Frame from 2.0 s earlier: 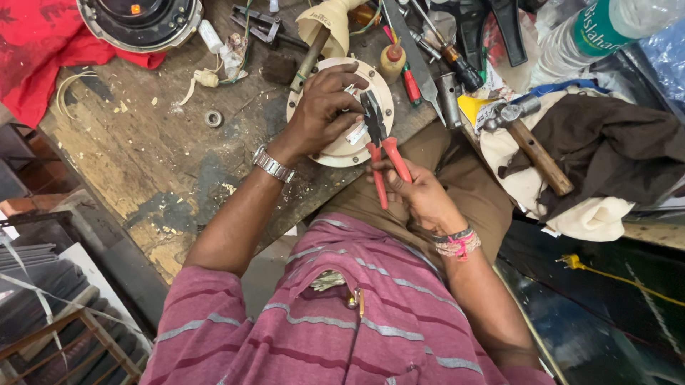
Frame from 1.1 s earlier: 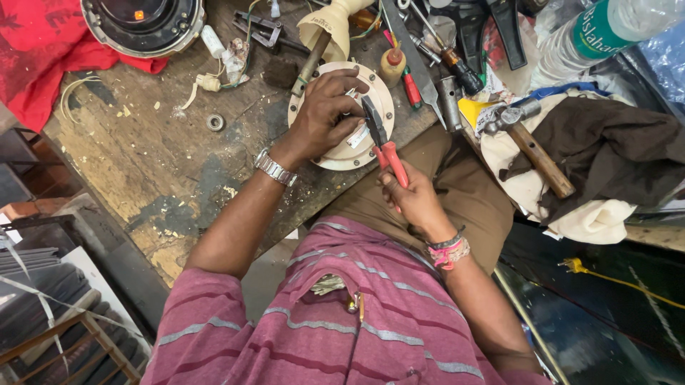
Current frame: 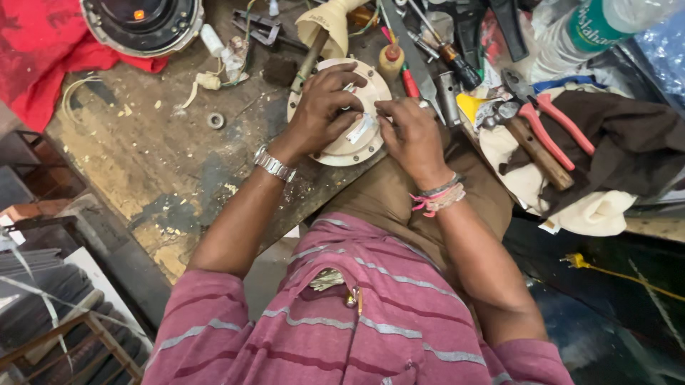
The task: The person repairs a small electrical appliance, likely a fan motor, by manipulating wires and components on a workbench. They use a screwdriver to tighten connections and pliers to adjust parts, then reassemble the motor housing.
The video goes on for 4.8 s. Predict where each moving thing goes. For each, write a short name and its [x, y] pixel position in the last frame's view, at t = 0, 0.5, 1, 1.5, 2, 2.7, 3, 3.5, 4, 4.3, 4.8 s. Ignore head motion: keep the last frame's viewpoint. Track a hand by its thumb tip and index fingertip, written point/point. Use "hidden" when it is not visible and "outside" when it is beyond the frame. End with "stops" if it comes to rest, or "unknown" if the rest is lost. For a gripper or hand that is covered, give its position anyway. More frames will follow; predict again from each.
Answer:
right hand: [380, 121]/[380, 106] [370, 117]/[374, 113] [368, 118]/[370, 107] [384, 133]/[392, 125] [384, 125]/[378, 116] [374, 116]/[372, 107] [371, 114]/[376, 107] [371, 112]/[370, 114] [368, 115]/[370, 116] [375, 113]/[373, 111] [374, 120]/[372, 109]

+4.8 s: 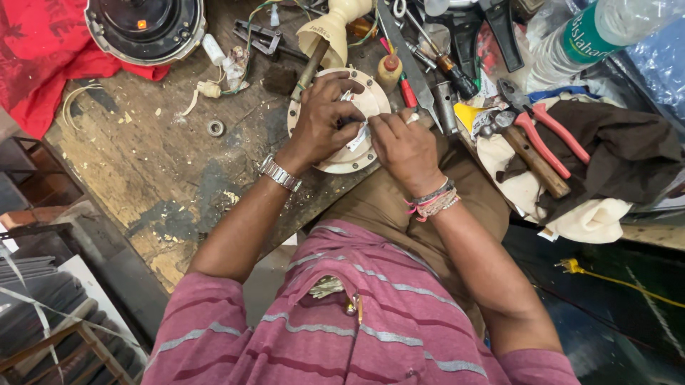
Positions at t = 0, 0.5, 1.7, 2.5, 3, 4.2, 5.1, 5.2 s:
left hand: [357, 129]/[358, 122] [358, 127]/[356, 119] [355, 128]/[354, 122] [355, 128]/[354, 122] [357, 129]/[354, 121] [359, 130]/[356, 124] [325, 138]/[327, 75] [319, 134]/[324, 73]

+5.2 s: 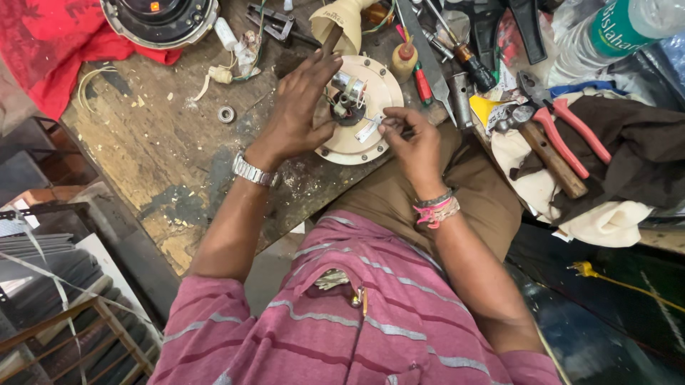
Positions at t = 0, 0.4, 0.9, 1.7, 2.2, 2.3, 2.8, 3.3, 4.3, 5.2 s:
left hand: [330, 122]/[338, 59] [352, 144]/[347, 123] [367, 138]/[366, 125] [338, 129]/[343, 134] [337, 130]/[342, 136] [336, 130]/[342, 135] [339, 127]/[345, 132] [348, 132]/[349, 120] [336, 109]/[360, 71] [339, 119]/[344, 74]
right hand: [382, 129]/[386, 112] [382, 131]/[385, 111] [375, 138]/[377, 119] [356, 132]/[352, 122] [358, 132]/[352, 121] [360, 131]/[353, 121] [361, 125]/[359, 117] [362, 128]/[357, 114] [370, 116]/[368, 110] [366, 108]/[362, 101]

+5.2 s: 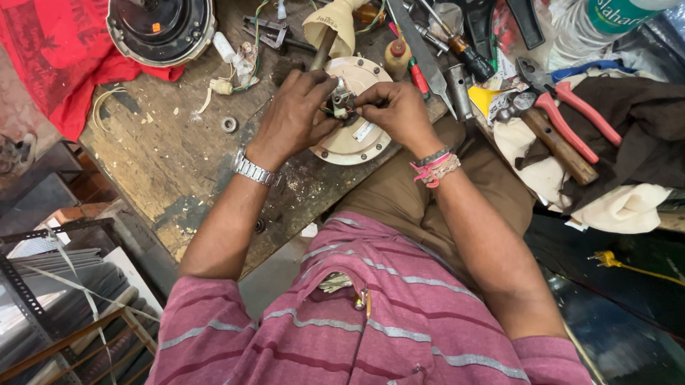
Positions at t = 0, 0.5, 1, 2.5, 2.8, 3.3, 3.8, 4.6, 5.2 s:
small green-handled screwdriver: [495, 55] [495, 55] [495, 55] [495, 55] [495, 55] [503, 51] [511, 47] [374, 142] [374, 143]
left hand: [334, 125]/[335, 79] [335, 125]/[334, 80] [336, 125]/[334, 80] [344, 120]/[360, 96] [347, 125]/[361, 99] [344, 124]/[357, 100] [343, 121]/[359, 97] [345, 116]/[355, 96] [343, 117]/[350, 101]
right hand: [362, 111]/[358, 103] [363, 111]/[359, 105] [359, 110]/[355, 104] [360, 105]/[371, 80] [372, 108]/[376, 85] [505, 57]/[509, 41] [512, 63]/[519, 41] [370, 148]/[370, 138] [369, 149]/[373, 138]

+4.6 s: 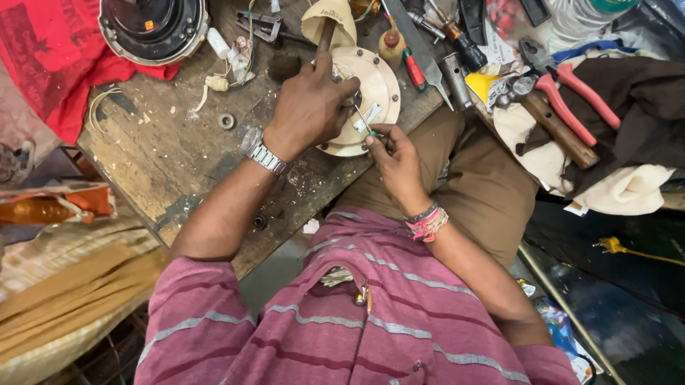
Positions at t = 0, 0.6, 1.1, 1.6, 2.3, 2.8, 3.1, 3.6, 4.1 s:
small green-handled screwdriver: [372, 133] [373, 134] [373, 132] [372, 130] [369, 132] [369, 130] [367, 128] [366, 122] [381, 86]
right hand: [369, 140]/[368, 129] [369, 140]/[371, 129] [368, 138]/[371, 129] [369, 133]/[367, 127] [376, 125]/[359, 129] [362, 130]/[363, 120] [363, 131]/[364, 114] [369, 129]/[366, 113] [355, 93]/[353, 87]

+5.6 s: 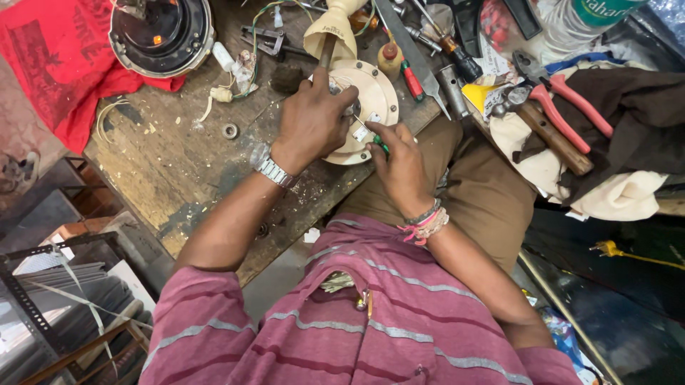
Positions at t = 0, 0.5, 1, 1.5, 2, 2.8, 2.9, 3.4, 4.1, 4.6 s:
right hand: [370, 146]/[368, 122] [369, 145]/[368, 124] [371, 145]/[368, 124] [372, 145]/[368, 124] [369, 136]/[363, 128] [369, 136]/[372, 135] [366, 132]/[364, 135] [372, 126]/[369, 131] [362, 140]/[368, 132] [361, 138]/[371, 134]

